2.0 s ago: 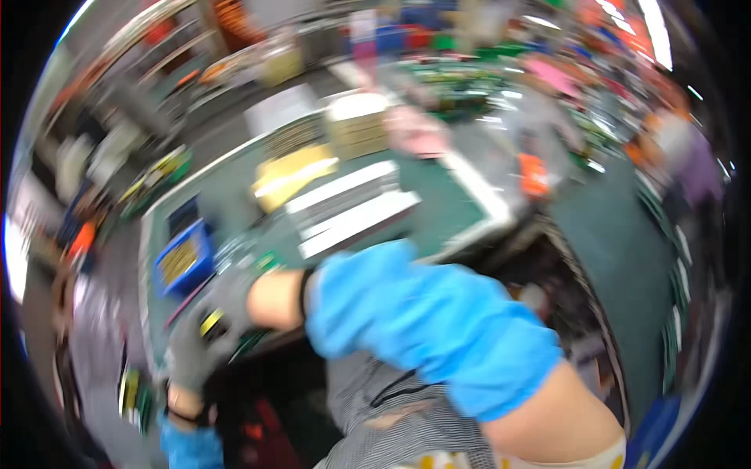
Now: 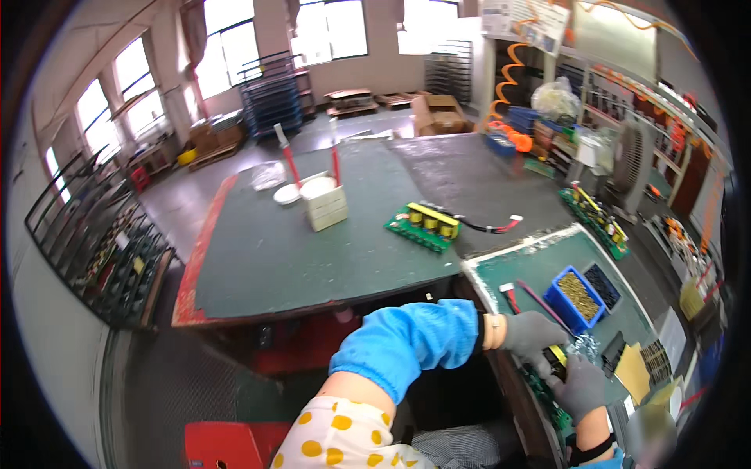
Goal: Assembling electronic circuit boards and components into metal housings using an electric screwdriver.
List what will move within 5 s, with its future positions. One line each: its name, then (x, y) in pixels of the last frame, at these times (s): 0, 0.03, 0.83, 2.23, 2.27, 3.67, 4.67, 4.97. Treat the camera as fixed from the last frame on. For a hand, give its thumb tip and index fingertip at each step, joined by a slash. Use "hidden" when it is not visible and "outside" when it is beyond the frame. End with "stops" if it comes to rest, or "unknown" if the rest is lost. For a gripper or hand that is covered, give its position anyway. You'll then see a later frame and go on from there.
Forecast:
green circuit board with wires: (552, 381) (551, 381) (559, 382) (638, 445) (636, 446) (621, 453) stops
left hand: (534, 379)/(554, 344) (537, 378)/(555, 344) (537, 373)/(556, 348) (639, 406)/(625, 414) (637, 408)/(623, 415) (585, 436)/(606, 423) stops
right hand: (548, 381)/(567, 364) (548, 381)/(568, 364) (577, 398)/(592, 374) unknown

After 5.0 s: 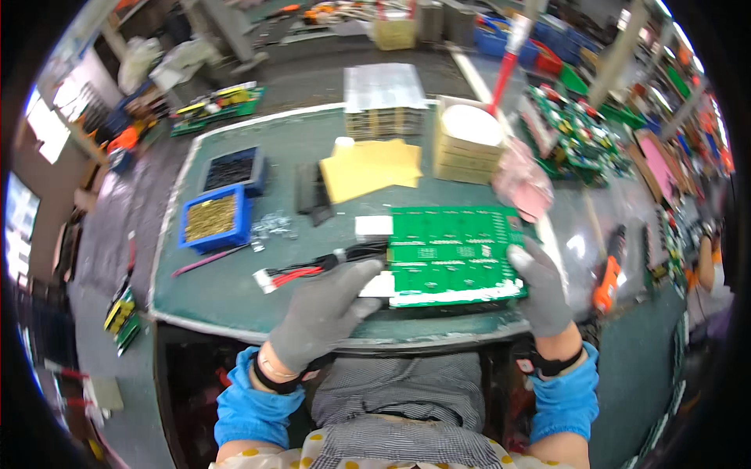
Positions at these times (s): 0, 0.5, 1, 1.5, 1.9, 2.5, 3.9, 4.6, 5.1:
orange electric screwdriver: (611, 270) (611, 270) (590, 269) (637, 275) (683, 342) (594, 381) (612, 364) (597, 337) (659, 293)
left hand: (370, 307)/(376, 266) (223, 225)/(221, 201) (213, 200)/(209, 198) (166, 182)/(172, 179) (184, 266)/(195, 277) (381, 342)/(389, 351) (405, 331)/(418, 330) (399, 326)/(417, 321) (423, 320)/(418, 273)
right hand: (522, 254)/(502, 239) (607, 275)/(603, 257) (605, 257)/(600, 242) (634, 271)/(664, 257) (681, 383)/(685, 303) (546, 460)/(563, 432) (605, 398)/(589, 357) (646, 358)/(627, 281) (679, 317)/(664, 236)

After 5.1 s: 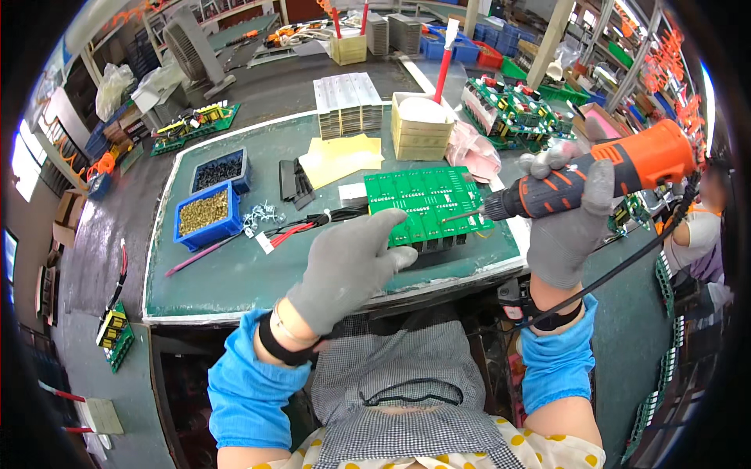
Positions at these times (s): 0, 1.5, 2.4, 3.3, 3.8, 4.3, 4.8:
orange electric screwdriver: (590, 174) (504, 76) (596, 176) (592, 184) (596, 187) (594, 192) (588, 186)
left hand: (407, 257)/(394, 220) (409, 250)/(404, 218) (417, 263)/(416, 254) (417, 267)/(417, 260) (415, 267)/(414, 261) (416, 272)/(415, 266) (410, 263)/(409, 254)
right hand: (607, 171)/(576, 133) (518, 70)/(477, 58) (665, 190)/(583, 88) (649, 186)/(589, 110) (648, 191)/(593, 115) (647, 198)/(589, 123) (633, 183)/(572, 143)

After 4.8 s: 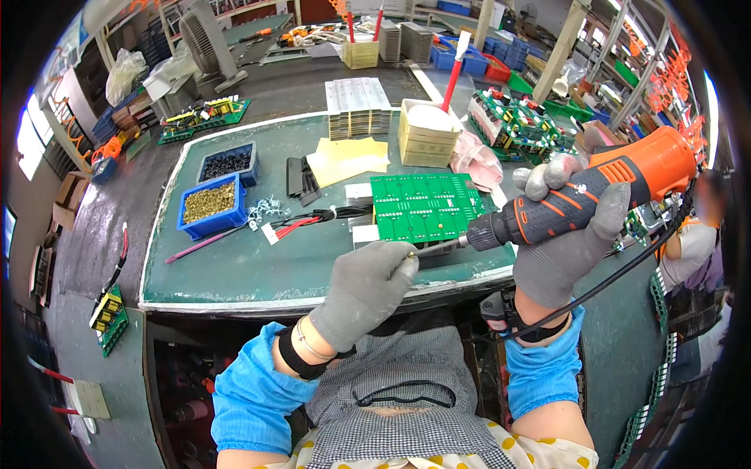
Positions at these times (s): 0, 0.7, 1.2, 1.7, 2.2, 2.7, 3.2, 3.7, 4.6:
green circuit board with wires: (428, 209) (428, 209) (428, 209) (428, 209) (428, 209) (428, 209) (425, 215) (426, 224) (422, 226)
orange electric screwdriver: (584, 193) (475, 84) (486, 86) (598, 169) (599, 187) (585, 186) (546, 205) (514, 208) (512, 205)
left hand: (411, 262)/(411, 254) (397, 212)/(394, 211) (406, 217)/(397, 219) (419, 244)/(419, 235) (423, 253)/(420, 244) (429, 254)/(424, 242) (379, 238)/(367, 173) (380, 241)/(371, 186) (377, 241)/(360, 188)
right hand: (627, 191)/(572, 153) (446, 99)/(442, 85) (464, 103)/(441, 76) (648, 186)/(581, 112) (642, 190)/(579, 158) (605, 180)/(585, 131) (576, 189)/(552, 178) (542, 188)/(512, 182) (534, 182)/(508, 178)

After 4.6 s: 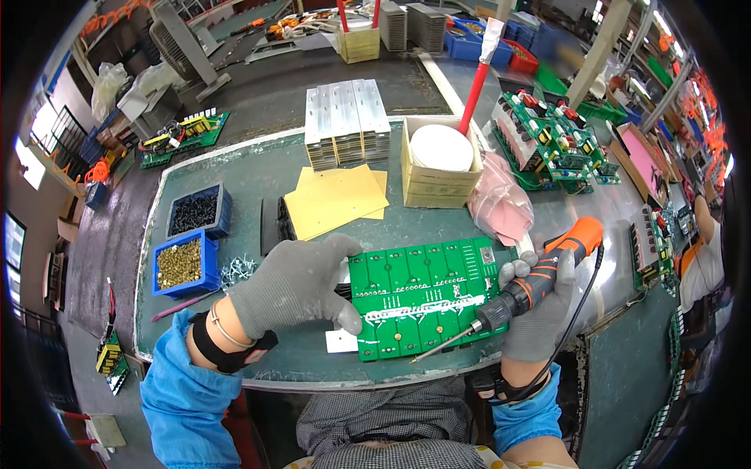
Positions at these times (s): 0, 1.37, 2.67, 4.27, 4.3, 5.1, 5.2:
green circuit board with wires: (425, 298) (394, 269) (431, 280) (428, 298) stops
orange electric screwdriver: (541, 279) (629, 228) (610, 191) (673, 315) (671, 316) (650, 299) (643, 279)
aluminum heat sink bar: (399, 340) (374, 309) (405, 323) (406, 341) stops
left hand: (362, 335)/(346, 250) (352, 286)/(341, 244) (371, 292)/(353, 244) (397, 331)/(400, 312) (397, 330)/(399, 313) (390, 321)/(391, 302) (387, 322)/(387, 303)
right hand: (574, 254)/(542, 238) (586, 212)/(602, 186) (534, 171)/(561, 146) (671, 310)/(663, 177) (669, 310)/(660, 179) (652, 276)/(639, 190) (648, 258)/(642, 170)

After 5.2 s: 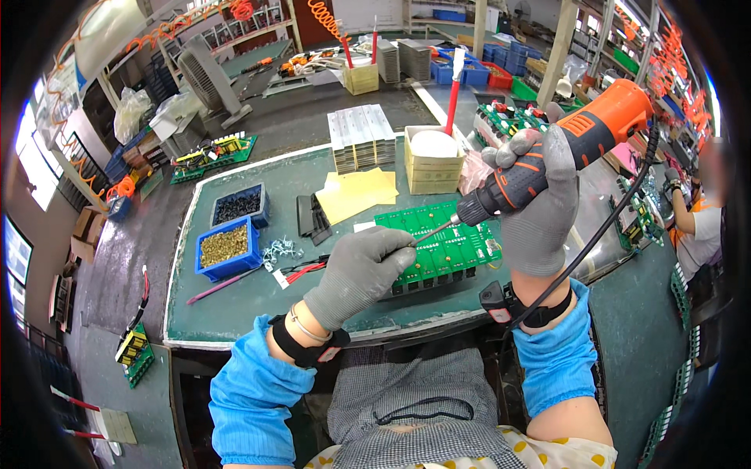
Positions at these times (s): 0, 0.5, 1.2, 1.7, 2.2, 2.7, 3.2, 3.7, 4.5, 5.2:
green circuit board with wires: (435, 244) (435, 244) (429, 243) (427, 242) (434, 239) (434, 239) (436, 237) (420, 201) (427, 288) (419, 281)
orange electric screwdriver: (556, 156) (533, 140) (479, 114) (417, 94) (493, 65) (561, 247) (563, 223) (563, 223) hidden hidden
aluminum heat sink bar: (422, 283) (422, 283) (424, 284) (422, 282) (426, 282) (421, 277) (415, 277) (410, 240) (394, 246) (383, 247)
aluminum heat sink bar: hidden (403, 230) hidden hidden hidden (406, 235) (405, 226) (412, 296) (402, 282) (405, 277)
red-handled brush: (453, 96) (453, 96) (453, 96) (453, 96) (453, 96) (453, 96) (453, 96) (453, 96) (453, 96) (492, 81)
left hand: (407, 254)/(406, 244) (265, 215)/(261, 215) (405, 289)/(362, 214) (403, 286)/(368, 226) (401, 283)/(364, 224) (369, 291)/(351, 241) (348, 267)/(340, 262) (330, 262)/(336, 262) (374, 328)/(327, 262) (363, 326)/(342, 256)
right hand: (547, 139)/(546, 109) (497, 133)/(515, 99) (432, 124)/(453, 113) (379, 125)/(392, 95) (456, 101)/(453, 70) (566, 236)/(556, 227) (489, 220)/(469, 201) (479, 222)/(477, 225) (453, 136)/(457, 114) (493, 89)/(491, 60)

